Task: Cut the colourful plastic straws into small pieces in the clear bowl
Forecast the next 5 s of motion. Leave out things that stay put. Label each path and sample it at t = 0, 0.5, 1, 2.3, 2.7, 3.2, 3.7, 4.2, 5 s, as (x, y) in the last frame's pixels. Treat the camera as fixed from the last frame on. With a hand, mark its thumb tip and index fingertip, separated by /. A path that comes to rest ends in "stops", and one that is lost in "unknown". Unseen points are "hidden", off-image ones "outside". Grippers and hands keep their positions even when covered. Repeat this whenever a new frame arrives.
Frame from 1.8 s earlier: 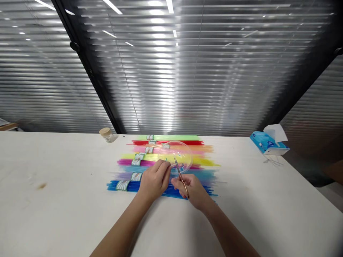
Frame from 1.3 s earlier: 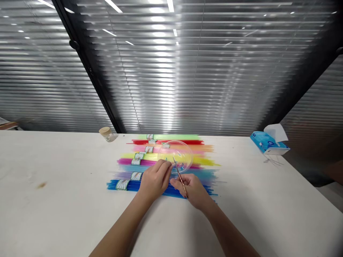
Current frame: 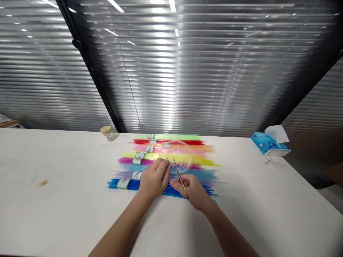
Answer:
rose-gold scissors: (180, 178) (180, 178) (180, 177) (212, 156) (209, 156) (208, 159) (199, 163) (198, 165) (197, 165)
clear plastic bowl: (177, 157) (177, 157) (177, 157) (177, 157) (181, 162) (180, 163) (171, 174) (169, 175) (169, 175)
left hand: (169, 166)/(170, 166) (171, 168)/(173, 168) (171, 167)/(173, 167) (167, 160)/(160, 150) (166, 161)/(166, 148) (165, 159)/(165, 149) (172, 173)/(177, 168) (169, 179)/(173, 182) (170, 179)/(173, 183)
right hand: (169, 182)/(183, 189) (170, 182)/(185, 189) (169, 181)/(184, 191) (202, 153)/(203, 162) (199, 154)/(199, 159) (193, 159)/(193, 159) (184, 164)/(190, 166) (180, 169)/(188, 169) (180, 169)/(187, 169)

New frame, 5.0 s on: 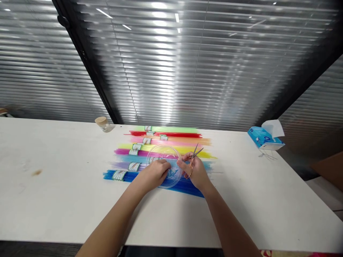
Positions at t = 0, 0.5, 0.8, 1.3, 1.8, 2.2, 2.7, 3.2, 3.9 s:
rose-gold scissors: (193, 157) (194, 157) (193, 157) (194, 157) (194, 156) (195, 156) (198, 153) (206, 152) (203, 152)
clear plastic bowl: (165, 166) (165, 166) (165, 166) (165, 167) (166, 164) (167, 164) (172, 160) (180, 153) (177, 155)
left hand: (166, 170)/(169, 174) (164, 170)/(169, 173) (166, 171)/(167, 174) (162, 170)/(168, 173) (163, 168)/(169, 168) (163, 164)/(172, 163) (157, 151)/(162, 147) (153, 141)/(157, 141) (155, 142)/(159, 143)
right hand: (176, 161)/(183, 161) (176, 160)/(184, 161) (177, 160)/(184, 161) (176, 161)/(183, 161) (179, 156)/(185, 160) (179, 156)/(184, 161) (186, 150)/(188, 159) (195, 145)/(196, 155) (192, 147)/(195, 157)

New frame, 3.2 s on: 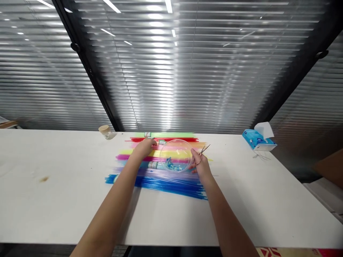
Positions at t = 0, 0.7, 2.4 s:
left hand: (152, 147)/(156, 147) (154, 147)/(158, 148) (169, 146)/(168, 150)

